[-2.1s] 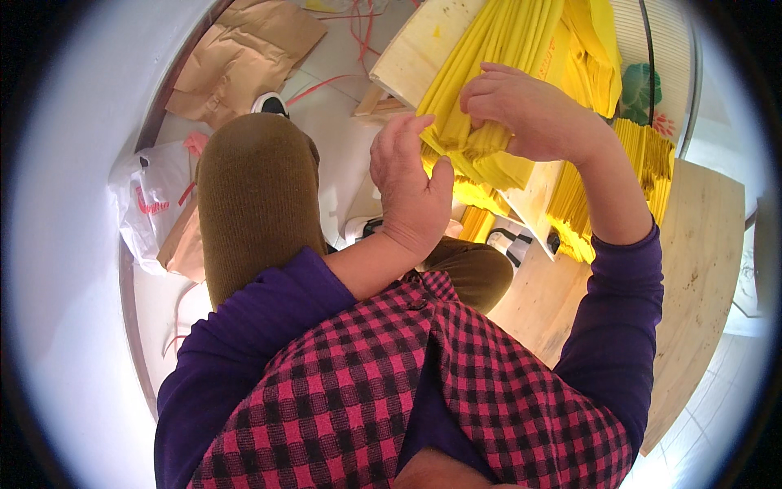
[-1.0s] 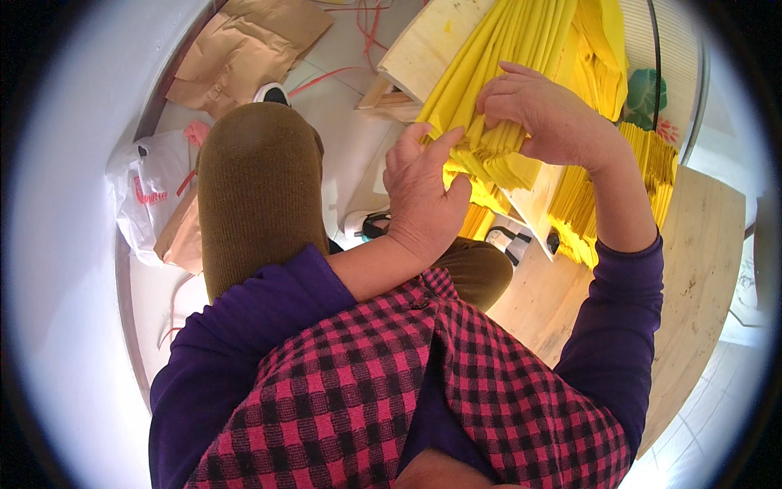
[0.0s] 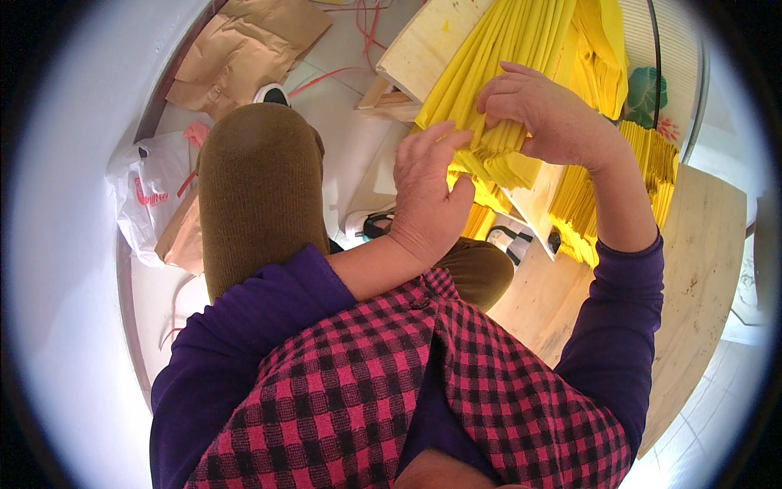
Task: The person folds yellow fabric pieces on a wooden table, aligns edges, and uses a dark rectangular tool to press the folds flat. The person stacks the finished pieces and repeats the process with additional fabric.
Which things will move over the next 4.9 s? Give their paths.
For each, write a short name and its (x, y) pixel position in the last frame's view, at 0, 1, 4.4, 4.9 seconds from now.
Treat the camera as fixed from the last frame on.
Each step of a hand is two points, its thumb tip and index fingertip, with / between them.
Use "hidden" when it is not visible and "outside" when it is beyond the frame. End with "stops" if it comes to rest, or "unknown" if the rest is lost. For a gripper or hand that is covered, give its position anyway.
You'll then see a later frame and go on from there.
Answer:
yellow folded stack with red printed characters: (507, 61) (517, 58) (532, 80) (532, 80)
left hand: (458, 178)/(464, 135) (449, 169)/(441, 119) unknown
right hand: (527, 137)/(499, 124) (498, 133)/(463, 104) (615, 292)/(607, 281) (609, 294)/(609, 288)

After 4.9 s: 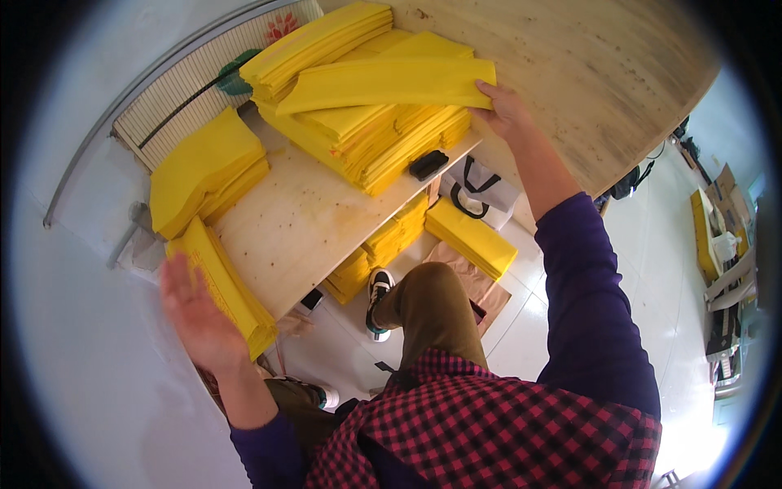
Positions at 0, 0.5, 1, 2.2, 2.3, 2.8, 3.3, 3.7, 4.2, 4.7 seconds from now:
thin bundle of folded yellow sheets: (389, 86) (399, 123) (408, 139) (330, 242) (307, 258) (287, 263) (279, 261) stops
left hand: (171, 299)/(166, 262) (263, 170)/(296, 171) (285, 123)/(309, 131) (307, 357)/(310, 341) (310, 360)/(313, 347) (328, 335)/(336, 325) (327, 321)/(335, 311) (320, 318)/(328, 307) (334, 335)/(339, 325) (346, 343)/(353, 338)
right hand: (478, 81)/(472, 80) (506, 128)/(496, 125) (507, 147)/(497, 143) (362, 142)/(354, 127) (314, 155)/(310, 141) (274, 194)/(266, 186) (260, 209)/(249, 197) (312, 221)/(306, 211) (389, 156)/(388, 152) (350, 97)/(329, 80)

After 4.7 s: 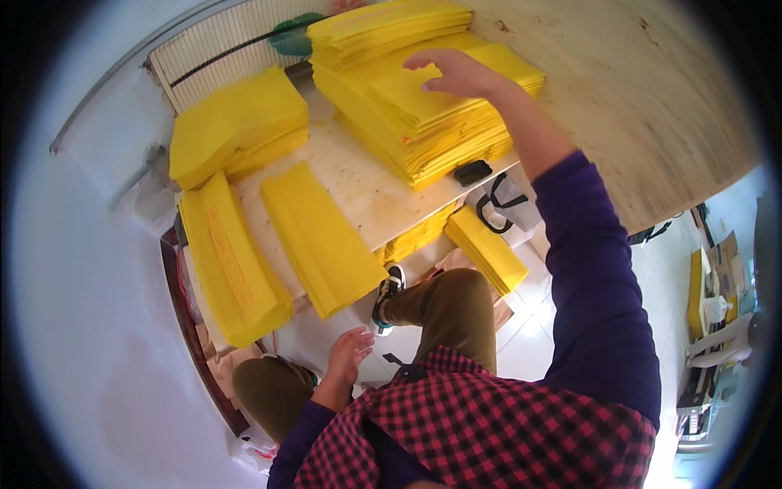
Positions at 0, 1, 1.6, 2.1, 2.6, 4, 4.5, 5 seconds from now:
thick bundle of folded yellow sheets with pink stripe: (455, 88) (444, 89) (473, 57) (479, 7) (481, 52) (480, 354) (464, 341) (451, 337)
left hand: (356, 333)/(363, 329) (357, 334)/(364, 331) (359, 334)/(365, 331) (380, 324)/(384, 307) (514, 404)/(396, 184) (439, 379)/(461, 375) (445, 383)/(470, 377) (418, 390)/(412, 385)
right hand: (427, 88)/(409, 65) (433, 84)/(411, 75) (455, 35)/(438, 21) outside outside (543, 362)/(536, 359) (562, 344)/(535, 334) (517, 364)/(497, 345)

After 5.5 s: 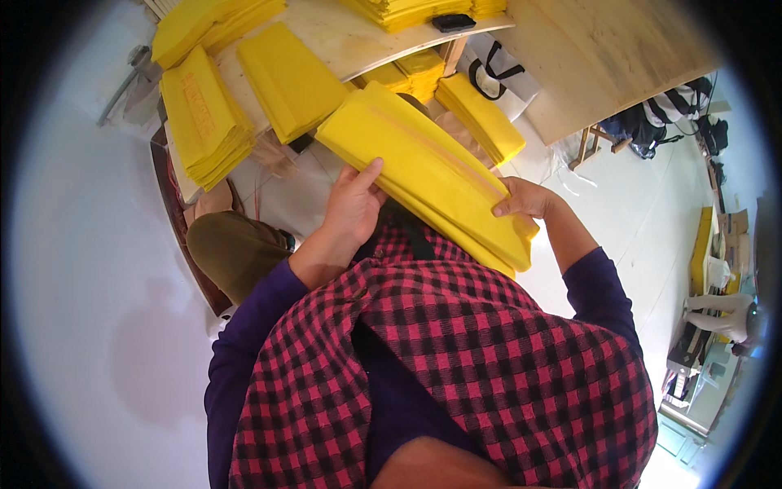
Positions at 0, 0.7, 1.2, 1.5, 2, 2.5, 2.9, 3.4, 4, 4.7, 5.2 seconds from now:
thick bundle of folded yellow sheets with pink stripe: (428, 174) (342, 59) (286, 66) (294, 80) (292, 71) (287, 59) (290, 48) (282, 14) (559, 197) (517, 164) (509, 157)
left hand: (376, 159)/(377, 152) (280, 25)/(280, 15) (239, 40)/(245, 42) (251, 48)/(247, 55) (240, 64)/(238, 71) (259, 57)/(268, 59) (265, 49)/(274, 52) (279, 39)/(247, 23) (453, 169)/(532, 134) (271, 152)/(276, 154) (286, 131)/(278, 127)
right hand: (494, 215)/(475, 194) (414, 95)/(400, 81) (305, 71)/(301, 71) (310, 88)/(313, 79) (310, 65)/(302, 66) (317, 58)/(305, 62) (318, 56)/(315, 45) (345, 50)/(342, 6) (533, 97)/(496, 93) (521, 114)/(490, 115) (503, 109)/(477, 114)

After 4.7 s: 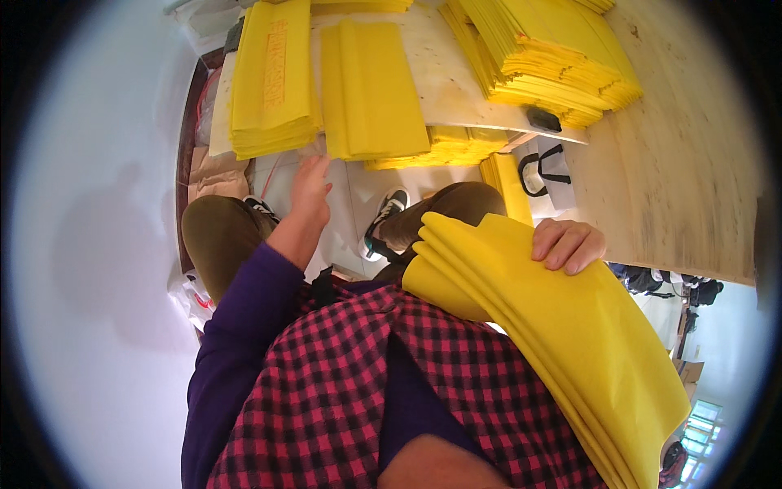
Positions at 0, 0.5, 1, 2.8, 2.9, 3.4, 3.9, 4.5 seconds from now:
thick bundle of folded yellow sheets with pink stripe: (565, 324) (562, 310) (572, 299) (376, 80) (376, 81) (371, 76) (373, 77) (379, 81)
left hand: (324, 154)/(325, 156) (349, 141)/(344, 132) (364, 157)/(366, 141) (364, 127)/(346, 108) (364, 127)/(346, 108) (369, 130)/(354, 106) (367, 132)/(352, 108) (376, 142)/(357, 107)
right hand: (588, 286)/(567, 275) (577, 272)/(556, 264) (561, 245)/(533, 239) (403, 96)/(403, 94) (403, 95)/(403, 93) (374, 72)/(389, 68) (386, 91)/(402, 98) (405, 91)/(418, 85)

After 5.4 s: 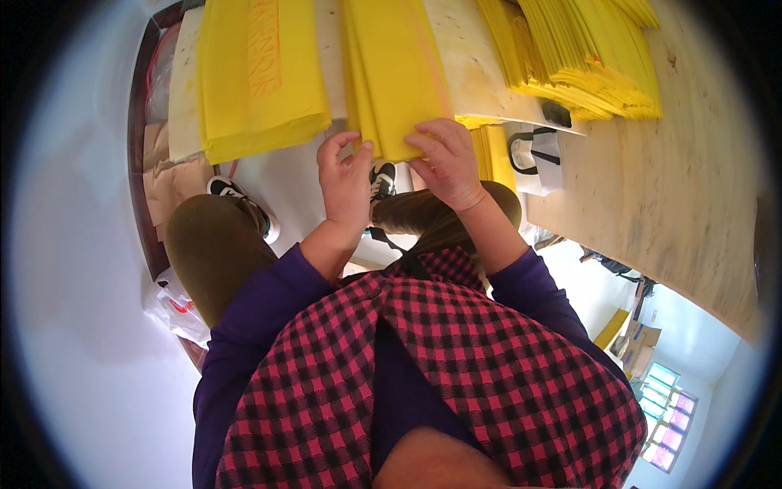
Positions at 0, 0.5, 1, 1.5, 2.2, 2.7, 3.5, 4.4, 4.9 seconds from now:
thick bundle of folded yellow sheets with pink stripe: (395, 67) (395, 60) (392, 50) (393, 53) (396, 66) stops
dark red rectangular stamp block: hidden hidden hidden hidden (459, 176) (459, 176) (476, 195) (482, 200) (601, 261)
left hand: (365, 144)/(356, 135) (365, 143)/(358, 136) (362, 137)/(353, 130) (378, 138)/(353, 119) (362, 137)/(345, 120) (318, 157)/(313, 145) (303, 166)/(294, 155) (304, 180)/(296, 170) (337, 196)/(338, 169)
right hand: (414, 161)/(410, 137) (415, 153)/(412, 139) (413, 151)/(417, 127) (449, 124)/(453, 113) (549, 169)/(546, 156) (476, 240)/(474, 239) (442, 213)/(440, 211) (442, 215)/(446, 212) (526, 240)/(529, 240)

